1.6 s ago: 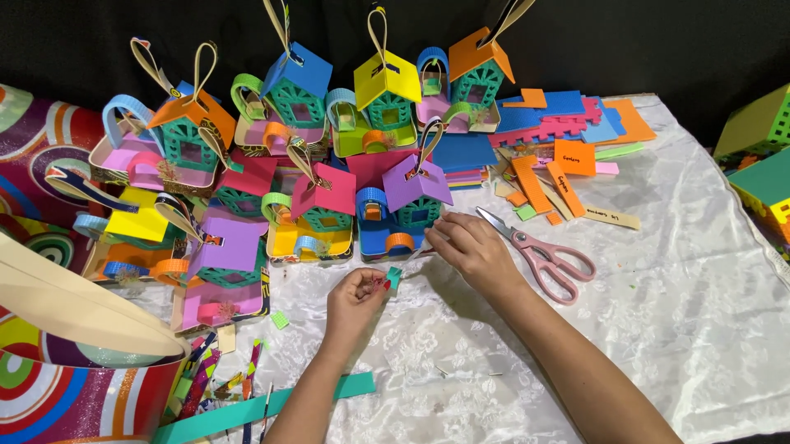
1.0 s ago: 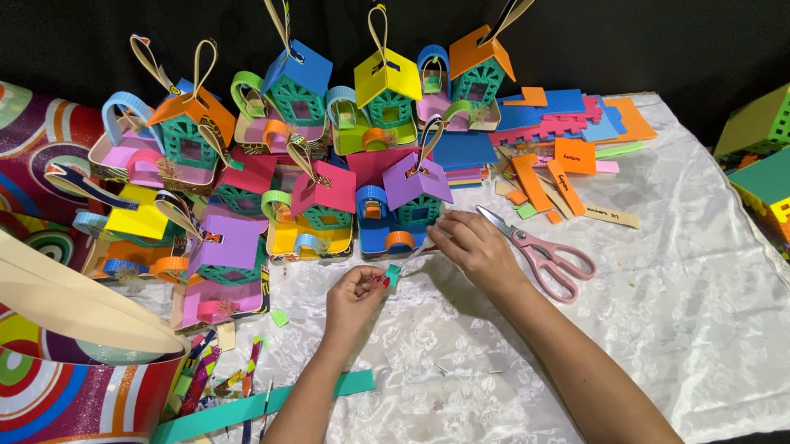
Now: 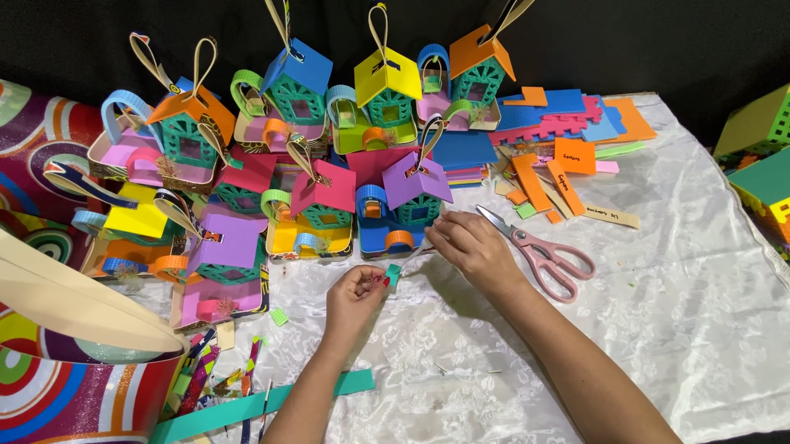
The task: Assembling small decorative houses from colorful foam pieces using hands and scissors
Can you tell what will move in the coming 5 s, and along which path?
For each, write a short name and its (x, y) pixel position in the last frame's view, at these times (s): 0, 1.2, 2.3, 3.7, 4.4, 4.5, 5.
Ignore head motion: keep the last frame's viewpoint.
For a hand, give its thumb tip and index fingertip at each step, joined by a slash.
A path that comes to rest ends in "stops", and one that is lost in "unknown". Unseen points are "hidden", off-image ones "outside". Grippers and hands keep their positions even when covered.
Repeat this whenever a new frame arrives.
small white glue bottle with thin nozzle: (437, 239) (473, 205) (465, 189) stops
right hand: (437, 236)/(428, 231) (466, 216)/(477, 200) (458, 200)/(471, 183) (407, 266)/(402, 260) stops

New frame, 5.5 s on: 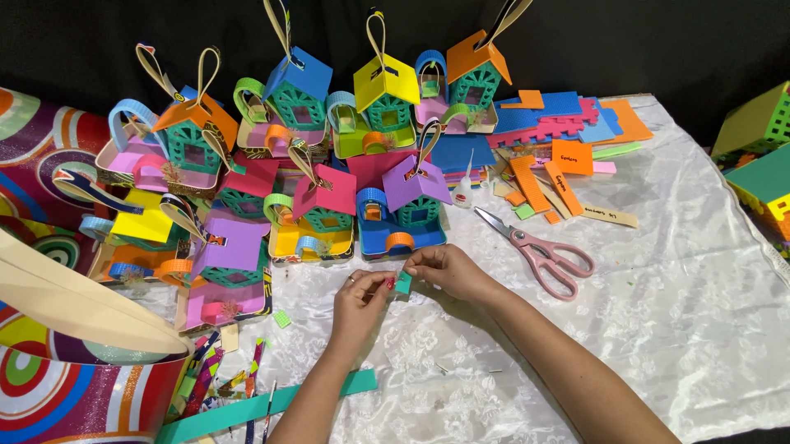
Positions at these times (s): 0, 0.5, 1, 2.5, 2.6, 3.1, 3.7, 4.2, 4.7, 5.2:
right hand: (405, 270)/(401, 267) (403, 272)/(400, 270) (405, 274)/(403, 273) (401, 296)/(397, 278) (402, 292)/(398, 277) (403, 282)/(403, 269) stops

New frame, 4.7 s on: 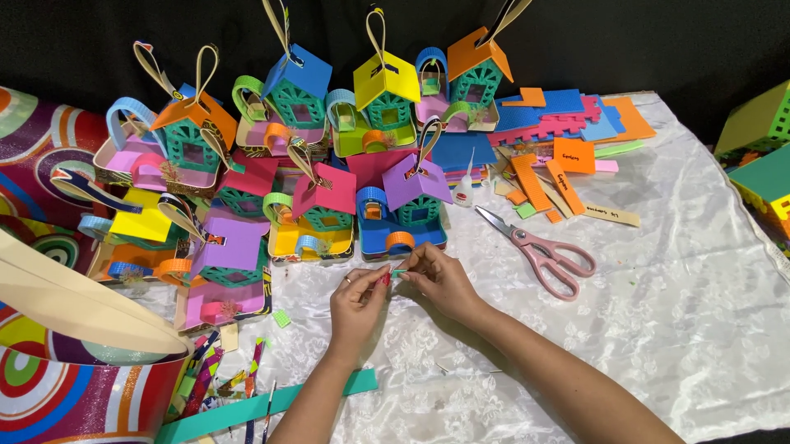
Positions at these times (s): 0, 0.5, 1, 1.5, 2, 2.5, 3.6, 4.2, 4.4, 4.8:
small teal foam piece with flower sprig: (397, 274) (398, 275) (399, 276) (401, 277) (399, 273) (396, 271) (416, 241) (416, 250) (416, 251) (418, 243)
left hand: (383, 282)/(388, 265) (386, 286)/(389, 265) (388, 289)/(391, 267) (385, 287)/(387, 263) (385, 285)/(390, 271) (381, 285)/(388, 280) (387, 288)/(393, 271) (390, 287)/(396, 272) (397, 283)/(401, 256) (405, 258)/(414, 237)
right hand: (403, 276)/(410, 267) (403, 281)/(408, 266) (402, 282)/(406, 265) (403, 280)/(404, 264) (402, 281)/(401, 263) (403, 280)/(401, 271) (429, 242)/(422, 241) (424, 248)/(422, 242) (424, 248)/(422, 242) (424, 246)/(421, 233)

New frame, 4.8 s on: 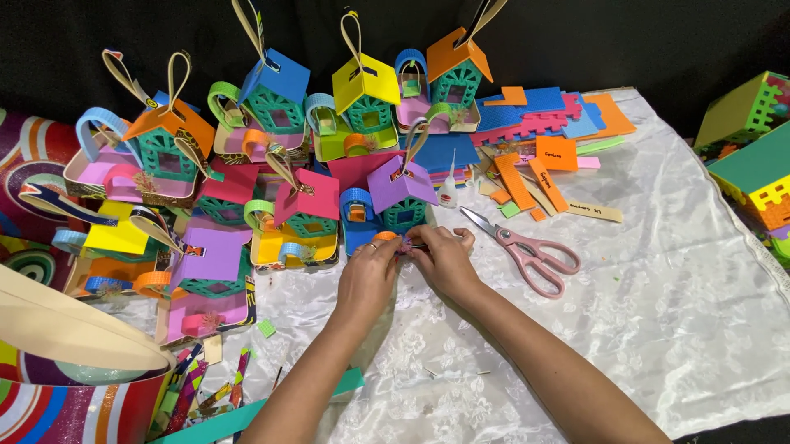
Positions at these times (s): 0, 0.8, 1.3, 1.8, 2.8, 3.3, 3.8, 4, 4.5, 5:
left hand: (392, 262)/(400, 241) (402, 251)/(407, 231) (401, 254)/(409, 226) (389, 248)/(389, 230) (256, 239)/(267, 217) (299, 207)/(309, 195) (399, 263)/(405, 234) (402, 246)/(406, 229) (401, 245)/(404, 212) (397, 244)/(398, 216)
right hand: (410, 250)/(407, 237) (413, 250)/(410, 230) (413, 251)/(412, 223) (413, 255)/(411, 225) (424, 236)/(422, 229) (412, 249)/(413, 233) (413, 246)/(409, 239) (416, 240)/(411, 236) (415, 237)/(412, 227) (413, 243)/(411, 224)

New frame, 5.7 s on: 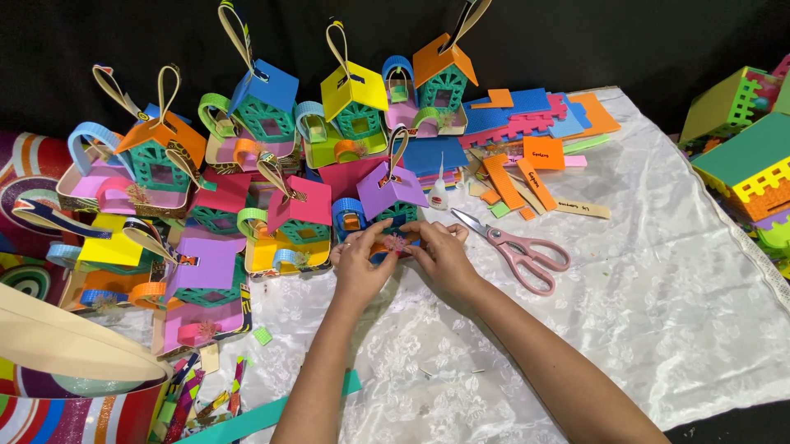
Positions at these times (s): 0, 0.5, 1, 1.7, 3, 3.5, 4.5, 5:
small teal foam piece with flower sprig: (396, 244) (394, 243) (398, 242) (400, 239) (393, 241) (385, 233) stops
left hand: (393, 257)/(391, 217) (389, 255)/(390, 217) (387, 248)/(394, 228) (390, 250)/(394, 225) (378, 241)/(385, 233) (367, 236)/(374, 229) stops
right hand: (407, 247)/(405, 230) (405, 248)/(404, 231) (407, 246)/(404, 235) (407, 244)/(404, 228) (439, 191)/(446, 181) (450, 209)/(446, 193) (454, 202)/(427, 198) (449, 203)/(423, 202)

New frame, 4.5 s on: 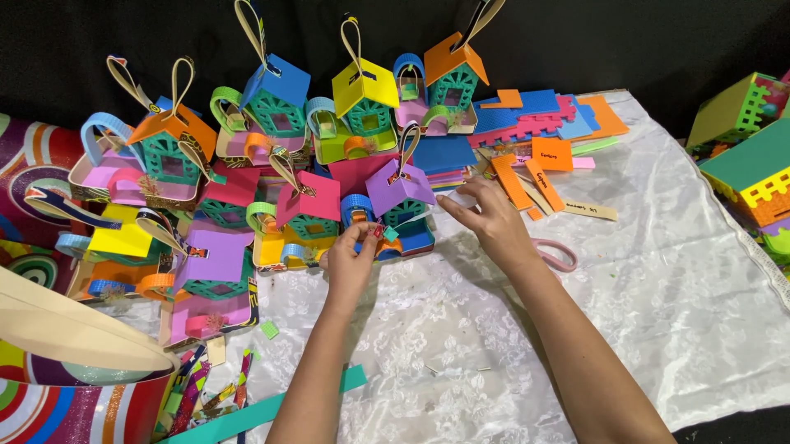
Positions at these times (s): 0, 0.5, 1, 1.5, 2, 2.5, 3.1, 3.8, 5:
small white glue bottle with thin nozzle: (459, 201) (456, 201) (456, 201) (456, 202) (455, 202) (454, 202) (457, 201) (458, 201) (439, 193)
right hand: (463, 201)/(437, 197) (458, 202)/(432, 200) (455, 206)/(432, 201) (455, 207)/(432, 201) (456, 205)/(433, 202) (455, 206)/(432, 202) (458, 203)/(436, 201) (463, 202)/(442, 198) (443, 202)/(425, 194)

